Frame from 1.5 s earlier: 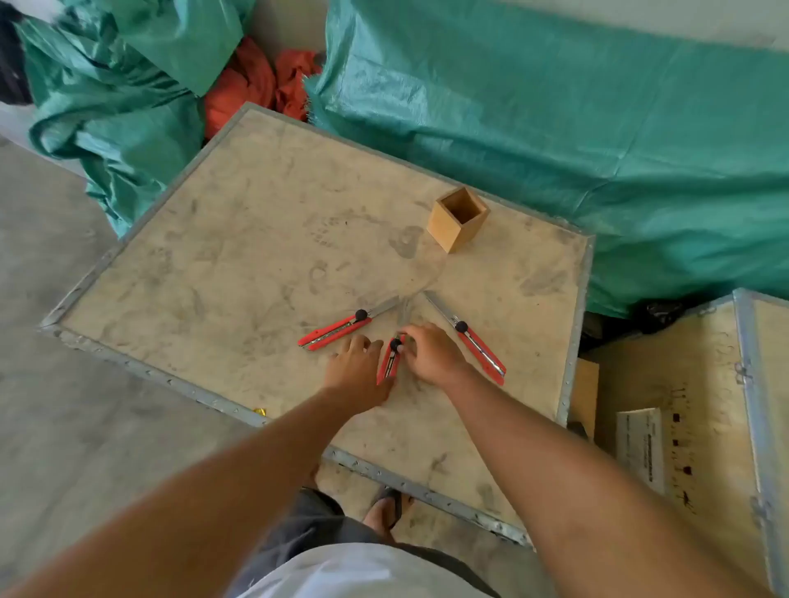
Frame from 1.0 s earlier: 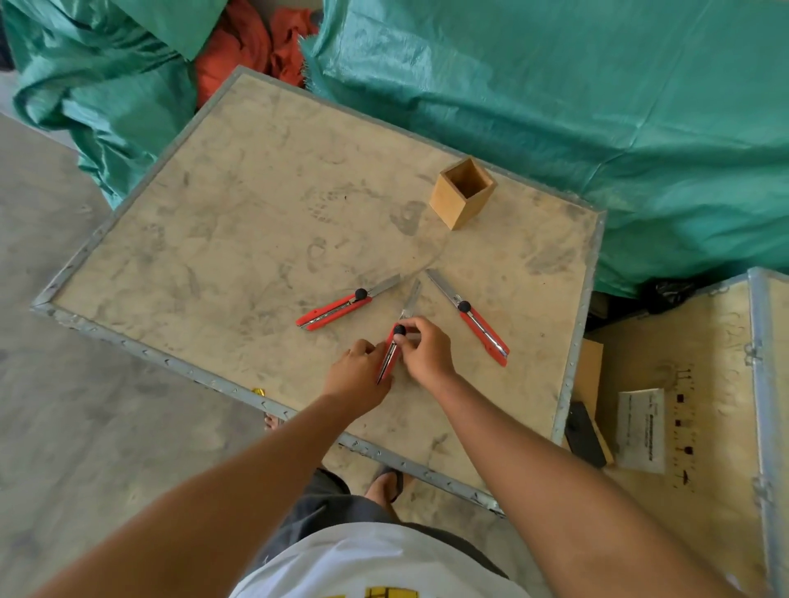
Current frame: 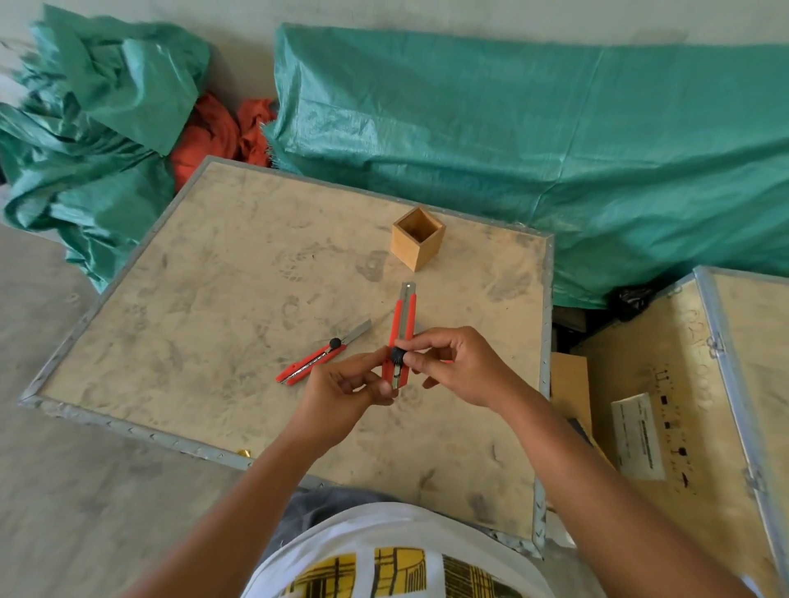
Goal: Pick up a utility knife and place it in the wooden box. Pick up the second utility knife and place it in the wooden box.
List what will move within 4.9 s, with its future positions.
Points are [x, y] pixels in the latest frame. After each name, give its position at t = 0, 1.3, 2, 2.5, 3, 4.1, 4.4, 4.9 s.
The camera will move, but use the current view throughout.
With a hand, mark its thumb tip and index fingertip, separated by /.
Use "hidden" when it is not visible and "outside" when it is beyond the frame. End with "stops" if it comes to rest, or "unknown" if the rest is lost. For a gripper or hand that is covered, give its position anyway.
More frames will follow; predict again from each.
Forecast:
red utility knife: [402, 337] [422, 292] [444, 203] [427, 229] [430, 222] stops
red utility knife: [312, 361] [312, 361] [312, 361] [312, 361] [312, 361] [291, 353] [304, 345] [353, 300]
left hand: [387, 387]/[390, 348] [405, 337]/[412, 300] [421, 239]/[401, 207] [422, 241]/[404, 213] [375, 298]/[362, 274] [283, 375]/[285, 351] [279, 383]/[290, 342] [326, 352]/[336, 319]
right hand: [407, 358]/[395, 342] [423, 294]/[426, 293] [448, 203]/[442, 193] [443, 224]/[436, 213] [403, 285]/[399, 276] [319, 331]/[317, 323] [327, 309]/[328, 297] [351, 324]/[346, 308]

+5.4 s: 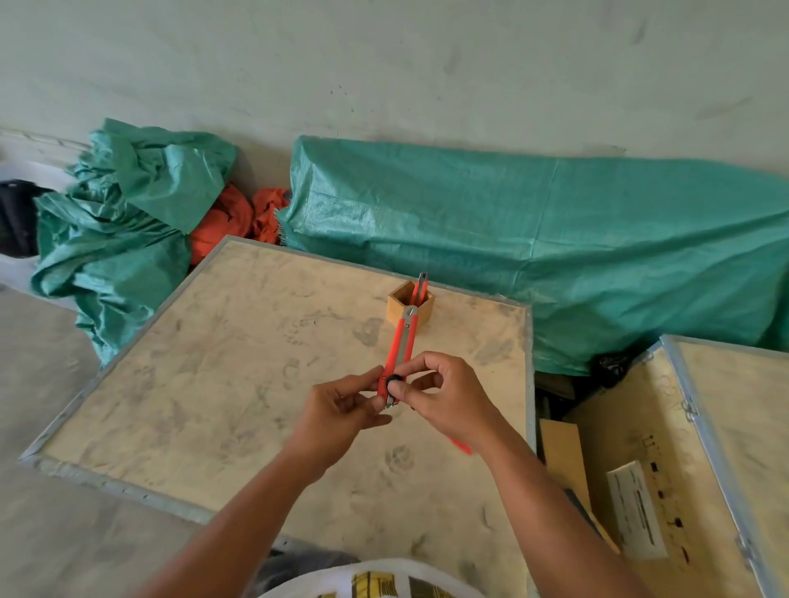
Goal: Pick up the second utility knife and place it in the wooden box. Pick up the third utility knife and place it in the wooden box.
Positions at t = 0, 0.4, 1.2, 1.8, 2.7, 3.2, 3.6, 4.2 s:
red utility knife: [399, 354] [409, 350] [425, 290] [420, 278] [410, 283] stops
red utility knife: [460, 444] [460, 444] [460, 444] [460, 444] [460, 444] [444, 433] [422, 446] [418, 394]
left hand: [384, 402]/[386, 373] [399, 403]/[398, 372] [404, 322]/[408, 301] [411, 306]/[407, 293] [412, 359]/[409, 351] [406, 389]/[406, 380] [406, 385]/[404, 374] [404, 428]/[406, 404]
right hand: [391, 383]/[396, 373] [403, 382]/[408, 369] [428, 296]/[427, 281] [424, 279]/[420, 271] [443, 355]/[439, 349] [431, 410]/[426, 400] [418, 413]/[417, 402] [428, 368]/[426, 357]

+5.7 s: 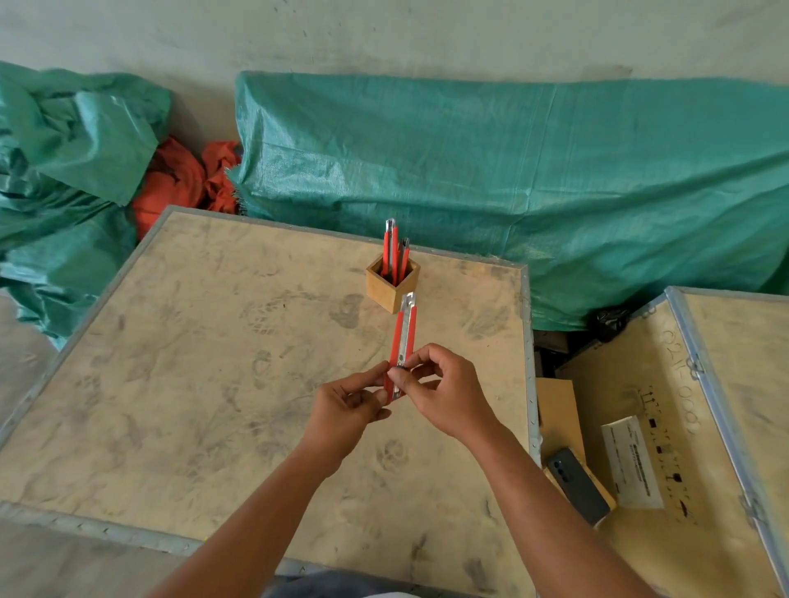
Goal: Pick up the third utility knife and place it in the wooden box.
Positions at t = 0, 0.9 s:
red utility knife: [402, 345] [409, 233]
left hand: [385, 399]/[391, 368] [402, 282]/[378, 260]
right hand: [396, 369]/[407, 367] [411, 250]/[408, 235]

